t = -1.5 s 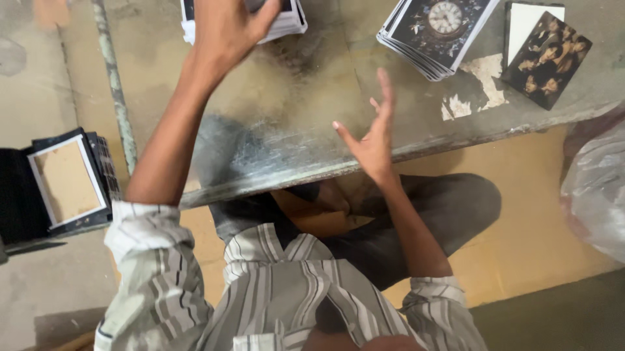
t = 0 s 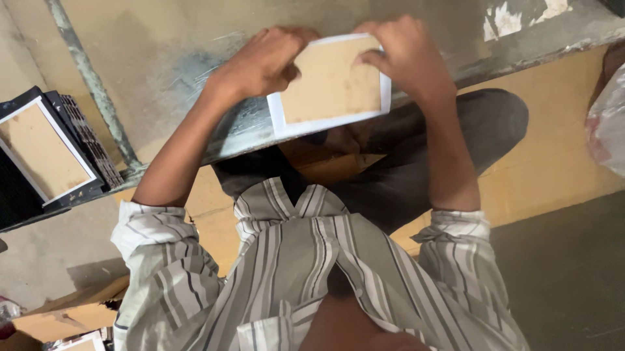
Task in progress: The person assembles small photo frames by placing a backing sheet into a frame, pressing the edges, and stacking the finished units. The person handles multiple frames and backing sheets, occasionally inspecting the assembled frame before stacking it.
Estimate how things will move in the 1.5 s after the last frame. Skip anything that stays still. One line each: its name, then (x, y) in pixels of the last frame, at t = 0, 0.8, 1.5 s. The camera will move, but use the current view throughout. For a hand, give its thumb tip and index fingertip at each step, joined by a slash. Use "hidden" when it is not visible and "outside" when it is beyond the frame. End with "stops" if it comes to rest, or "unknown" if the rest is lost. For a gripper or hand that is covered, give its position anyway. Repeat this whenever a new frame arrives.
tan backing board with white-edged photo sheet: (329, 83) (317, 57) (307, 42)
left hand: (287, 73)/(316, 43) (291, 44)/(303, 22) (290, 10)/(274, 3)
right hand: (356, 60)/(361, 33) (325, 50)/(325, 23) (293, 76)/outside

